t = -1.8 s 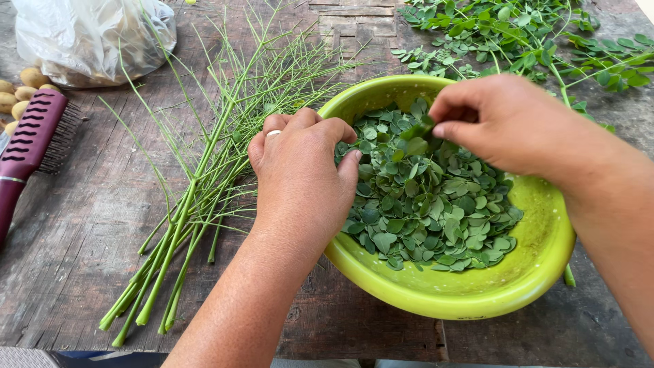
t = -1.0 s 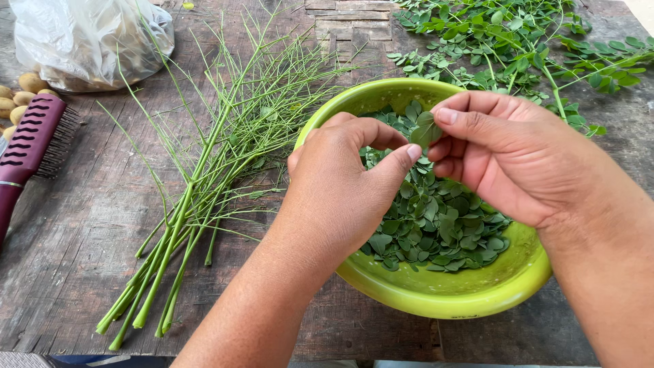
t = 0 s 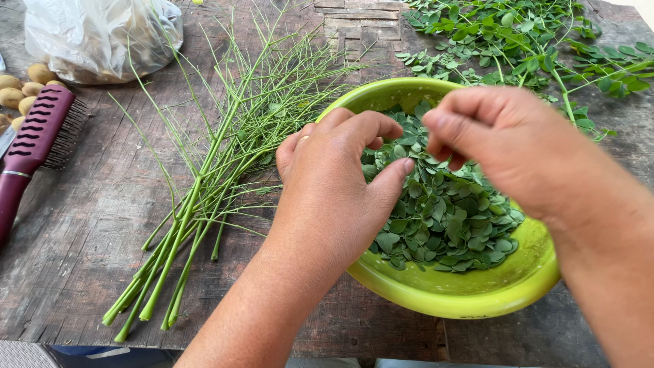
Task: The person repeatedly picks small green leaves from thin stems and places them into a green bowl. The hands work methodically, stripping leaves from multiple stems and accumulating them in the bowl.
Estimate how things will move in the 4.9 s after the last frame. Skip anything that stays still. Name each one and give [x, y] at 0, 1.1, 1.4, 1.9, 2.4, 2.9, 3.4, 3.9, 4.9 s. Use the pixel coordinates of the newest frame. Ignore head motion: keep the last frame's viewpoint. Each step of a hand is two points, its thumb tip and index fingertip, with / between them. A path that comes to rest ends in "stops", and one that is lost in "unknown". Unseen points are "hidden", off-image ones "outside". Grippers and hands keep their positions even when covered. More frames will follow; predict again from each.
small leafy sprig: hidden hidden hidden [402, 147] [404, 136] [439, 109] [415, 102] [417, 110] [410, 128]
left hand: [406, 169]/[394, 141] [363, 142]/[357, 137] [374, 151]/[368, 144] [385, 150]/[376, 143] [394, 127]/[385, 131] [381, 114]/[380, 128] [412, 123]/[393, 122] [408, 129]/[400, 136] [411, 136]/[403, 133]
right hand: [432, 121]/[432, 149] [408, 130]/[404, 125] [405, 121]/[405, 119] [409, 152]/[411, 138] [407, 156]/[397, 122] [446, 108]/[440, 100] [428, 103]/[420, 101] [431, 113]/[425, 109] [416, 123]/[408, 146]

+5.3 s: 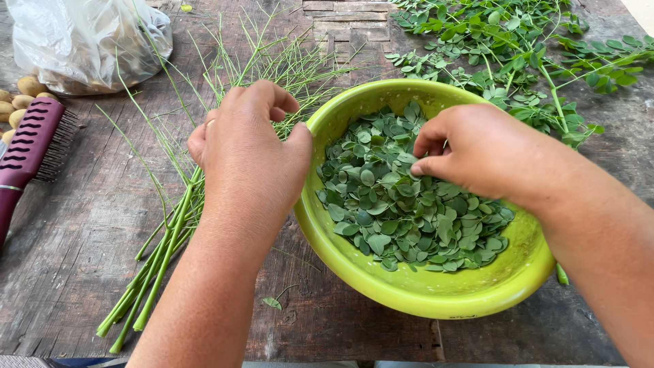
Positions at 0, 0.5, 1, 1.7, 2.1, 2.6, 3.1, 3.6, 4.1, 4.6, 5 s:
small leafy sprig: hidden [404, 151] [381, 118] hidden hidden hidden hidden hidden hidden hidden hidden
left hand: [300, 131]/[296, 112] [401, 147]/[390, 143] [376, 116]/[373, 127] [396, 154]/[389, 134] [350, 132]/[346, 134] [317, 149]/[305, 118] [323, 152]/[316, 122] [322, 151]/[316, 122] [320, 152]/[317, 128] stops
right hand: [413, 170]/[420, 159] [413, 164]/[416, 150] [425, 125]/[425, 113] [418, 124]/[421, 145] [408, 106]/[401, 123] [439, 223]/[411, 147] [457, 167]/[409, 120] [443, 120]/[436, 112] [458, 187]/[418, 161] [408, 143]/[379, 111] [418, 163]/[388, 132]

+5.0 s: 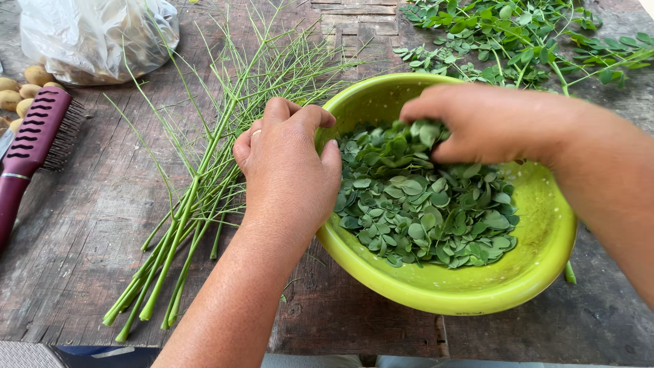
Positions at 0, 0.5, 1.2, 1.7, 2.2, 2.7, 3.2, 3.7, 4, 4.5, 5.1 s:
lime green plastic bowl: [443, 194] [442, 195] [444, 195] [446, 192] [453, 169] [445, 172] stops
heap of plucked green leaves: [424, 191] [424, 189] [419, 186] [428, 176] [434, 168] stops
small leafy sprig: hidden hidden hidden hidden hidden [425, 124] [423, 128] [417, 135] hidden hidden hidden
left hand: [327, 149]/[328, 126] [327, 150]/[328, 127] [329, 149]/[328, 127] [322, 147]/[332, 122] [330, 134]/[339, 104] [373, 128]/[365, 121] [410, 143]/[402, 138] [402, 148]/[395, 143] [398, 154]/[393, 140] [374, 121]/[368, 124] [367, 122]/[360, 122]
right hand: [428, 160]/[398, 128] [471, 109]/[444, 84] [433, 258]/[393, 223] [460, 148]/[439, 111] [461, 128]/[452, 118] [446, 123]/[442, 117] [450, 116]/[428, 102] [439, 135]/[430, 127] [439, 94]/[434, 107] [418, 86]/[412, 109] [424, 105]/[421, 103]

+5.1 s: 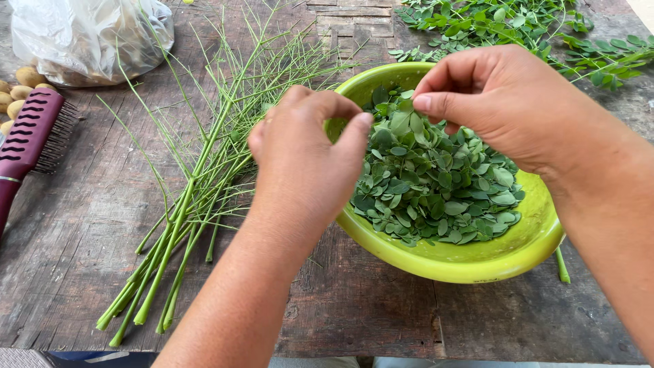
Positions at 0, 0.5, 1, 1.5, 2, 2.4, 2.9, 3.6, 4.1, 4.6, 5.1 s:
small leafy sprig: [406, 117] [413, 123] [409, 133] [402, 130] hidden hidden hidden hidden hidden hidden hidden
left hand: [362, 122]/[356, 123] [399, 136]/[389, 140] [395, 145]/[385, 145] [404, 138]/[394, 136] [279, 114]/[269, 107] [401, 123]/[389, 123] [416, 139]/[403, 141] [403, 148]/[390, 132] [347, 121]/[343, 122] [333, 149]/[328, 122] [328, 155]/[328, 120]
right hand: [418, 106]/[415, 105] [426, 110]/[421, 103] [421, 110]/[417, 115] [402, 115]/[399, 148] [475, 146]/[485, 134] [465, 98]/[459, 105] [443, 119]/[440, 112] [439, 100]/[433, 111] [447, 89]/[439, 106] [413, 189]/[388, 165] [486, 84]/[470, 68]

